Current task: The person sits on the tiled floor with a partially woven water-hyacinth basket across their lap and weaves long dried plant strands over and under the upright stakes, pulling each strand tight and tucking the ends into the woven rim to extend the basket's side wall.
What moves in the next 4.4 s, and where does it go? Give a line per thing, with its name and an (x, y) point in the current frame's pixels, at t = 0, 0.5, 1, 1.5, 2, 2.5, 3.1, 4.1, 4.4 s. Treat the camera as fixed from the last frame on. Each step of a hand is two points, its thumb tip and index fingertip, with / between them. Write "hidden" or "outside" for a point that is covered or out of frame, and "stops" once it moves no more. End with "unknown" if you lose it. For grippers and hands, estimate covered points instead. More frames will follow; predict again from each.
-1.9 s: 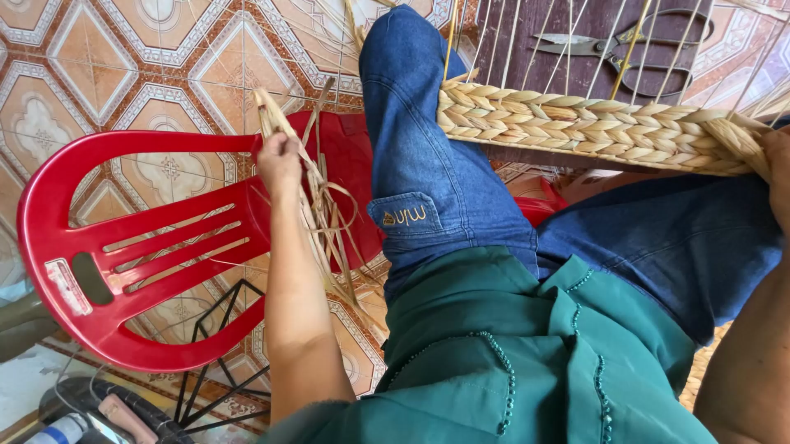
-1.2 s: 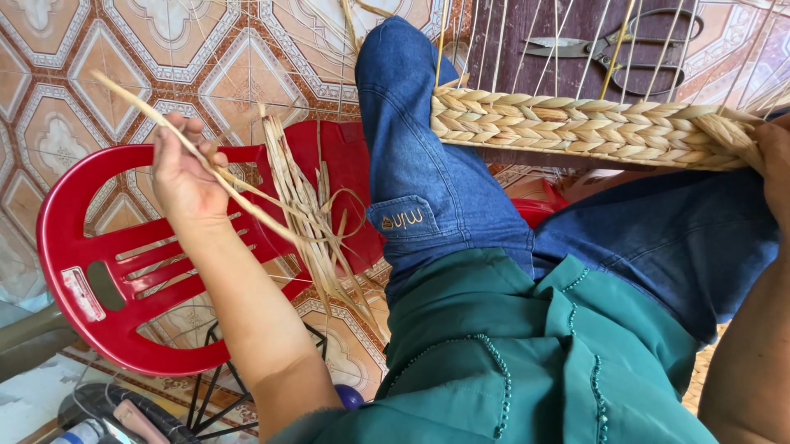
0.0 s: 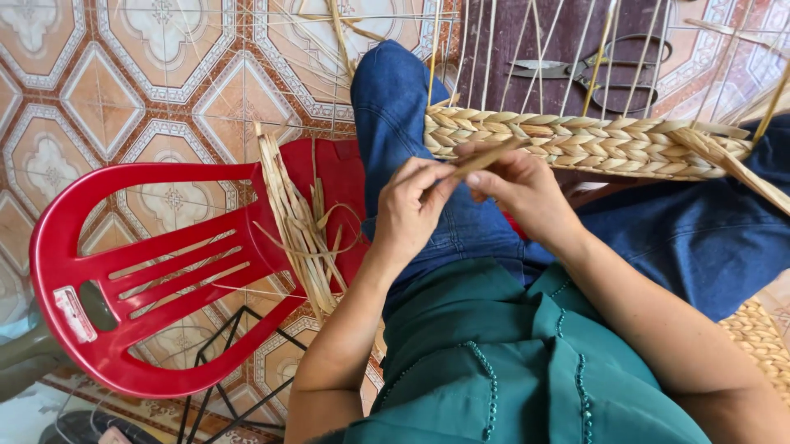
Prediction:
partly woven water-hyacinth basket frame: (586, 142) (586, 142) (572, 111) (594, 114) (580, 121) (608, 116) (562, 124) (562, 120) (575, 121)
dried water-hyacinth strand: (479, 159) (575, 171) (651, 127) (733, 80) (760, 77) (754, 86) (754, 153) outside outside
long dried weaving strand: (738, 169) (738, 169) (738, 169) (738, 169) (738, 169) (738, 169) outside outside outside
left hand: (454, 179)/(454, 168) (188, 186)/(180, 160) (473, 131)/(466, 105) (463, 62)/(438, 20) (459, 72)/(445, 40) (478, 79)/(471, 39) (673, 107)/(672, 99) (686, 104)/(681, 94) (694, 127)/(682, 126)
right hand: (474, 177)/(462, 150) (677, 98)/(670, 88) unknown

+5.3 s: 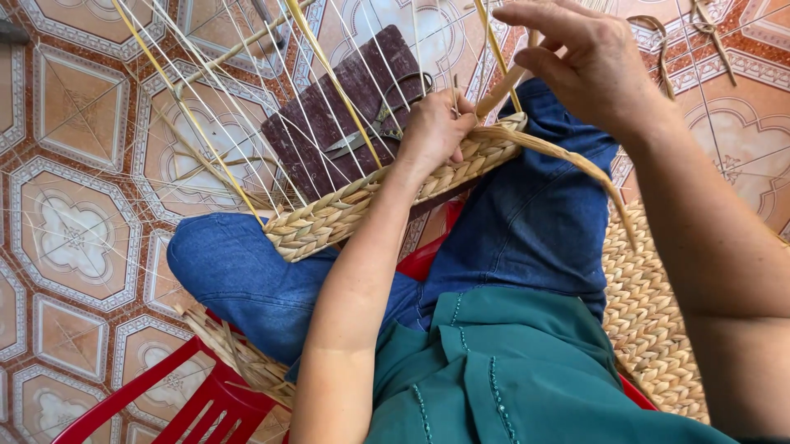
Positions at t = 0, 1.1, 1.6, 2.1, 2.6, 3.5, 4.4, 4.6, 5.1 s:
dried water-hyacinth strand: (562, 153) (622, 99) (605, 39) (509, 42) (564, 136) (549, 106) (580, 85) (570, 95) (568, 96)
long dried weaving strand: (506, 84) (616, 51) (663, 21) (552, 124) (620, 24) (522, 88) (486, 33) (511, 14) (545, 77)
left hand: (472, 116)/(470, 115) (478, 96)/(462, 86) (482, 99)/(471, 104) (477, 103)/(477, 96) (495, 94)/(501, 91) (515, 101)/(510, 99) (504, 96)/(501, 102) (502, 92)/(500, 102) (504, 89)/(504, 92)
right hand: (513, 59)/(506, 31) (517, 116)/(512, 110) (497, 88)/(507, 82) (550, 24)/(539, 33) (509, 104)/(528, 84) (532, 78)/(534, 62) (503, 59)/(486, 21) (527, 29)/(525, 30) (561, 12)/(550, 24)

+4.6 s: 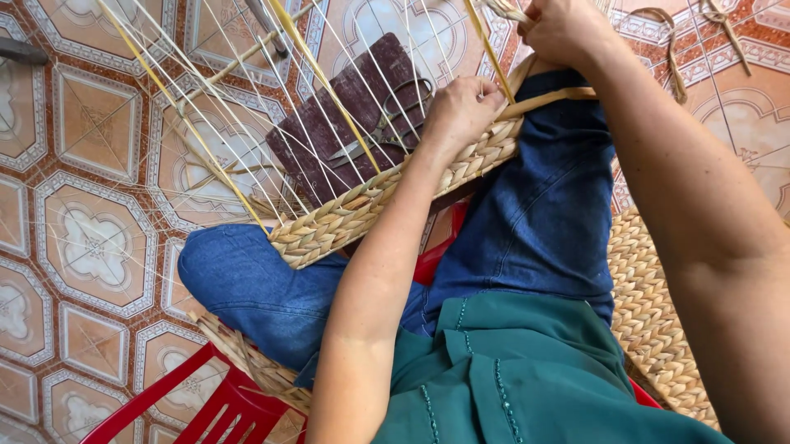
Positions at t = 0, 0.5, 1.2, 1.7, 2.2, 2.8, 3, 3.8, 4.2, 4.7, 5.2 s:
dried water-hyacinth strand: (570, 94) (569, 95) (537, 104) (543, 76) (425, 51) (424, 55) (437, 76) (434, 106) (402, 196) (394, 198) (371, 207)
long dried weaving strand: (509, 12) (543, 77) (529, 89) (447, 38) (440, 37) (447, 36) (428, 46) (447, 38) (432, 36) (329, 138) (310, 151)
left hand: (500, 93)/(499, 103) (502, 91)/(503, 92) (533, 92)/(522, 84) (502, 77)/(503, 94) (478, 88)/(481, 86) (475, 93)/(450, 90) (472, 107)/(443, 88) (453, 110)/(460, 98) (484, 104)/(483, 102) (455, 130)/(440, 133) (441, 133)/(444, 130)
right hand: (526, 26)/(524, 27) (557, 11)/(547, 23) (569, 82)/(560, 61) (525, 95)/(529, 83) (515, 78)/(491, 45) (516, 81)/(497, 52) (502, 94)/(491, 68) (491, 76)/(489, 71) (484, 76)/(483, 71) (485, 85)/(490, 75) (476, 99)/(467, 86)

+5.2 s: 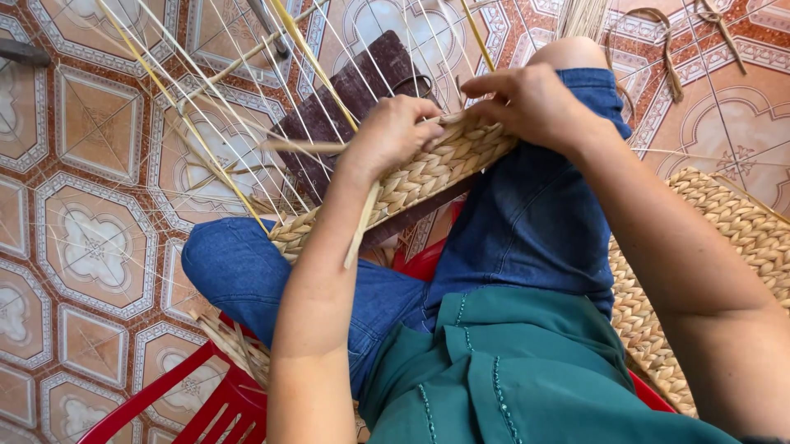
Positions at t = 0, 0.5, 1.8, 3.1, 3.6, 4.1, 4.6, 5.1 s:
dried water-hyacinth strand: (373, 203) (408, 88) (407, 175) (348, 199) (424, 144) (339, 189) (384, 81) (346, 110)
long dried weaving strand: (315, 147) (337, 149) (432, 175) (443, 60) (439, 147) (441, 137) (339, 196) (378, 135)
left hand: (443, 132)/(446, 130) (510, 152)/(495, 143) (394, 190)/(382, 202) (448, 98)/(453, 106) (421, 145)/(409, 137) (430, 151)/(430, 133) (436, 112)/(427, 111) (445, 121)/(449, 113)
right hand: (477, 100)/(469, 88) (467, 95)/(473, 91) (469, 103)/(473, 95) (468, 100)/(465, 97) (458, 114)/(460, 105) (463, 88)/(459, 87) (443, 119)/(445, 109) (446, 117)/(442, 110)

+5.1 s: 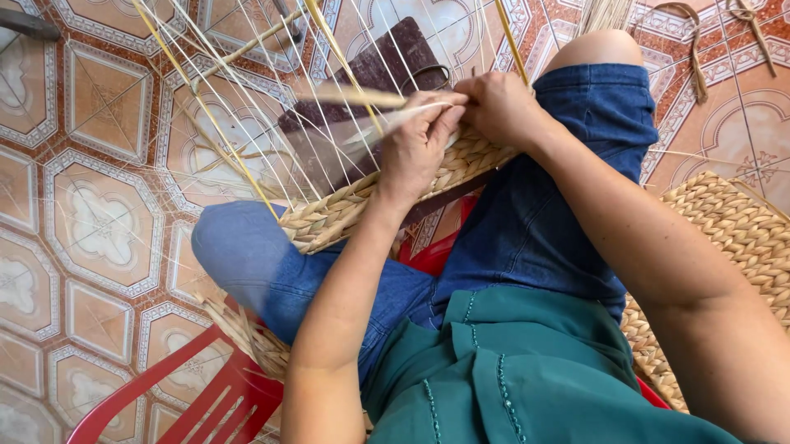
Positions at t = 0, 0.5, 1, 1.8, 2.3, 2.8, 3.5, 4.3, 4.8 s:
dried water-hyacinth strand: (358, 96) (429, 143) (410, 133) (338, 114) (423, 152) (364, 116) (361, 151) (392, 154) (393, 72)
long dried weaving strand: (389, 123) hidden hidden hidden hidden hidden (415, 166) stops
left hand: (459, 111)/(463, 103) (439, 154)/(427, 136) (418, 140)/(416, 128) (441, 128)/(436, 116) (429, 174)/(409, 138) (421, 131)/(400, 122) (406, 146)/(395, 133) (395, 166)/(392, 159) (411, 124)/(406, 121)
right hand: (458, 108)/(455, 100) (448, 108)/(450, 99) (436, 132)/(434, 117) (439, 117)/(435, 117) (437, 112)/(441, 103) (425, 127)/(426, 117) (425, 132)/(421, 125) (412, 155)/(409, 139) (421, 121)/(423, 117)

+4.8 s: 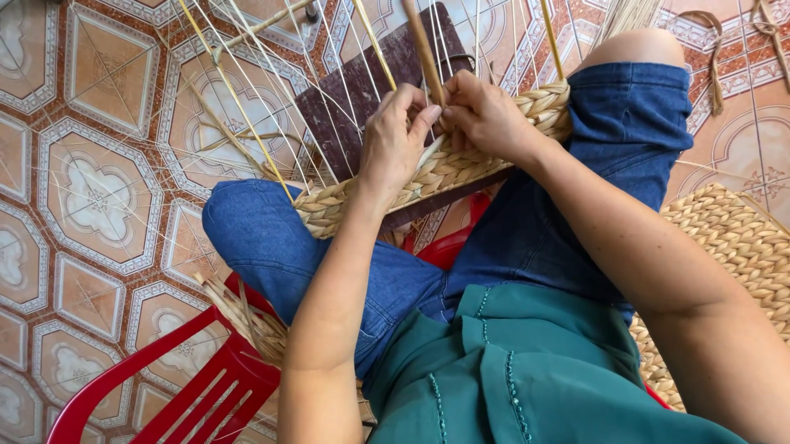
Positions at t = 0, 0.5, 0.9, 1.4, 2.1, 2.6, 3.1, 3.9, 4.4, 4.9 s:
partly woven water-hyacinth basket frame: (422, 169) (423, 169) (424, 169) (425, 169) (433, 164) (439, 156) (448, 167) (456, 162) (457, 155) (463, 149)
dried water-hyacinth strand: (425, 55) (371, 151) (421, 152) (383, 110) (421, 181) stops
long dried weaving strand: (430, 153) (414, 176) (428, 162) (414, 145) (396, 123) (393, 163) stops
dried water-hyacinth strand: hidden hidden hidden hidden hidden hidden hidden (270, 318) (217, 365) hidden
left hand: (434, 113)/(428, 110) (402, 147)/(387, 132) (430, 177)/(413, 137) (413, 136)/(400, 129) (381, 129)/(382, 105) (354, 166)/(347, 153) (405, 206)/(400, 189) (244, 294)/(241, 297) (147, 344)/(138, 337) (32, 434)/(45, 421)
right hand: (444, 111)/(446, 107) (429, 134)/(428, 125) (432, 120)/(434, 112) (419, 133)/(424, 126) (432, 117)/(423, 116) (520, 81)/(510, 76) (474, 143)/(457, 124) (491, 121)/(476, 126) (494, 114)/(479, 119) (502, 112)/(488, 114)

